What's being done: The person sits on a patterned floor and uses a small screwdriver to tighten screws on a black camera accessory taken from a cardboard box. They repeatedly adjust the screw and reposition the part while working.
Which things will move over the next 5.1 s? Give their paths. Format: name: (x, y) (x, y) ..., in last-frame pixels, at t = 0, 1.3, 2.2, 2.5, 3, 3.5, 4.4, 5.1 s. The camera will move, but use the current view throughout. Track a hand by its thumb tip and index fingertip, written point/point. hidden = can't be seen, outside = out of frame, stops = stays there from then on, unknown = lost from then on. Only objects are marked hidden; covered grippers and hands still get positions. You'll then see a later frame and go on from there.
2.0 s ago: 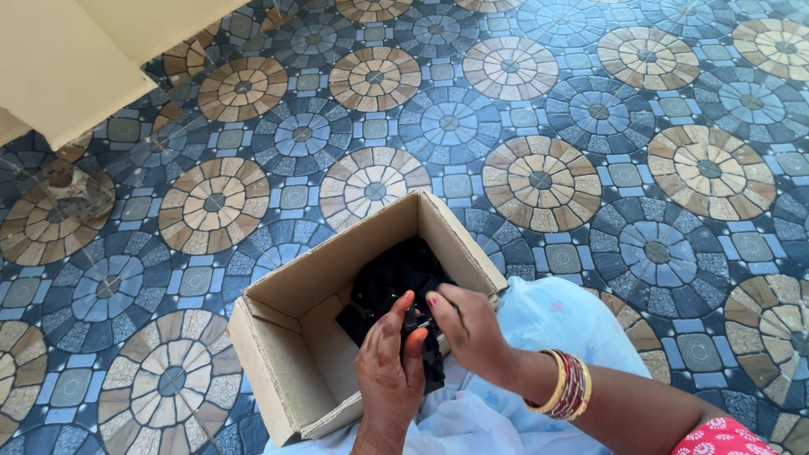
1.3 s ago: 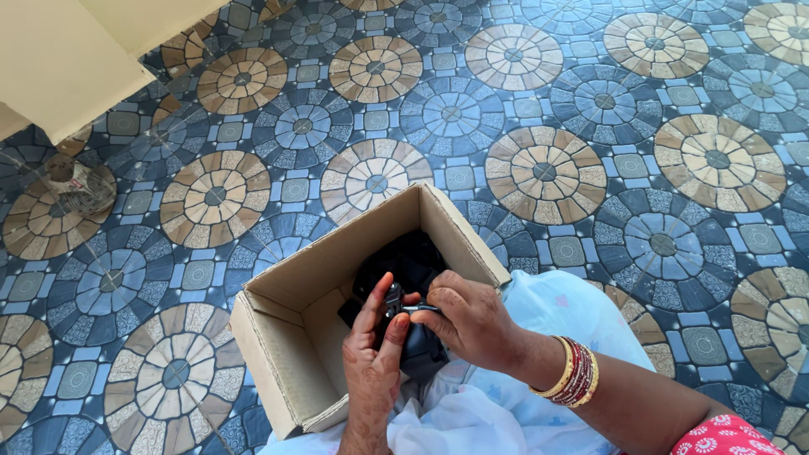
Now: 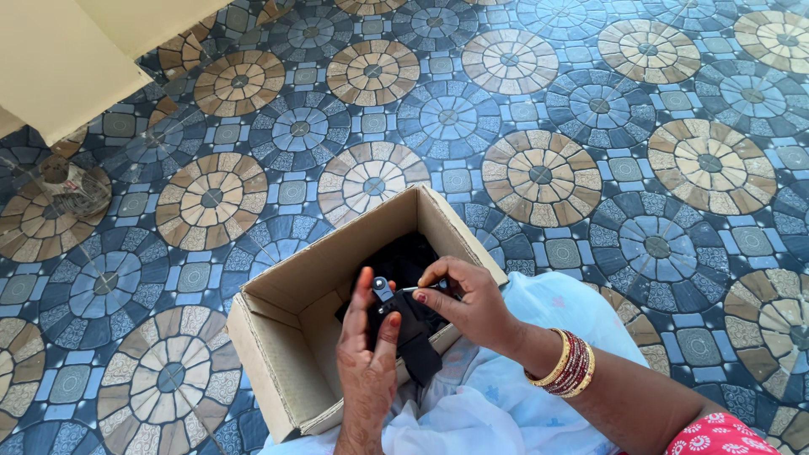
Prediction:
small black-handled screwdriver: (427, 289) (426, 297) (420, 307) (424, 299) (430, 297) (424, 300) (417, 301) (434, 283)
left hand: (397, 314)/(366, 272) (401, 314)/(379, 276) (381, 300)/(399, 291) (386, 304)/(402, 297) (401, 316)/(384, 281) (398, 315)/(407, 295) (387, 306)/(388, 282) (384, 305)/(399, 288)
right hand: (420, 298)/(427, 290) (418, 304)/(421, 296) (414, 321)/(416, 301) (420, 308)/(424, 293) (425, 305)/(432, 295) (420, 310)/(425, 298) (409, 312)/(414, 297) (434, 286)/(421, 272)

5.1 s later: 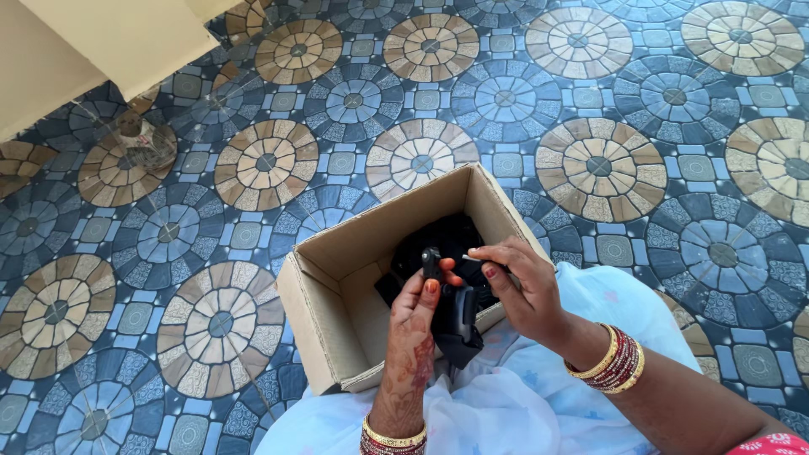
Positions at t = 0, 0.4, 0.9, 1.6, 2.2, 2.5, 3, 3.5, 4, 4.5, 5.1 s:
black camera mount with strap: (445, 293) (464, 302) (466, 288) (473, 297) (477, 309) (468, 303) (465, 296) (463, 299) (461, 297) (472, 292) (475, 296)
left hand: (433, 280)/(449, 265) (453, 286)/(472, 288) (458, 285)/(453, 261) (454, 298)/(452, 268) (456, 301)/(451, 280) (439, 289)/(441, 276) (467, 302)/(449, 259) (450, 295)/(443, 264) (445, 298)/(436, 271) (483, 312)/(454, 259) (470, 313)/(458, 271)
right hand: (487, 266)/(475, 251) (477, 270)/(461, 260) (479, 272)/(475, 253) (479, 281)/(483, 262) (475, 299)/(466, 286) (471, 295)/(459, 275) (474, 283)/(464, 259) (468, 291)/(460, 265) (457, 301)/(454, 269) (481, 267)/(467, 259) (477, 274)/(464, 260)

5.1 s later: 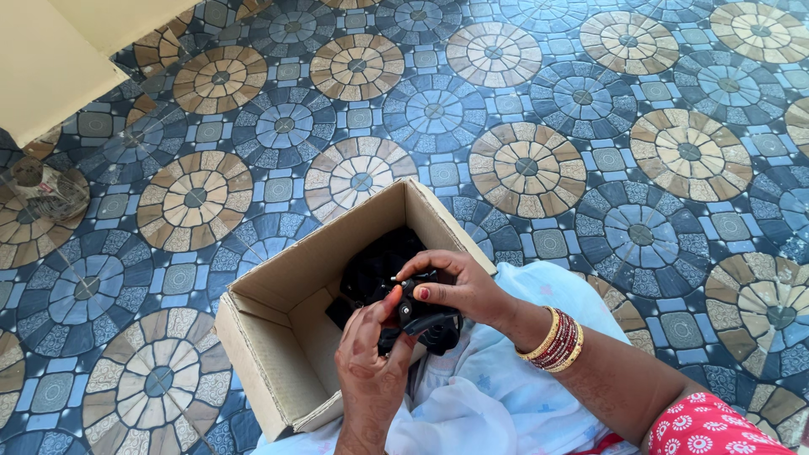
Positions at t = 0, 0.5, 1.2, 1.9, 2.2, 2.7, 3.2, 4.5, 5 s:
black camera mount with strap: (417, 313) (398, 307) (388, 298) (383, 304) (388, 304) (387, 304) (389, 304) (378, 299) (374, 299)
small black-handled screwdriver: (413, 277) (417, 294) (407, 298) (397, 304) hidden hidden hidden (411, 298) (409, 299)
left hand: (414, 330)/(397, 291) (392, 321)/(380, 285) (387, 321)/(380, 282) (374, 310)/(359, 287) (379, 310)/(371, 286) (381, 312)/(369, 286) (394, 307)/(386, 285) (382, 320)/(360, 288) (373, 312)/(352, 286)
right hand: (416, 292)/(402, 278) (417, 301)/(422, 292) (408, 309)/(411, 301) (402, 317)/(398, 304) (404, 306)/(400, 292) (406, 311)/(399, 297) (409, 305)/(402, 292) (406, 310)/(400, 295) (407, 310)/(403, 299)

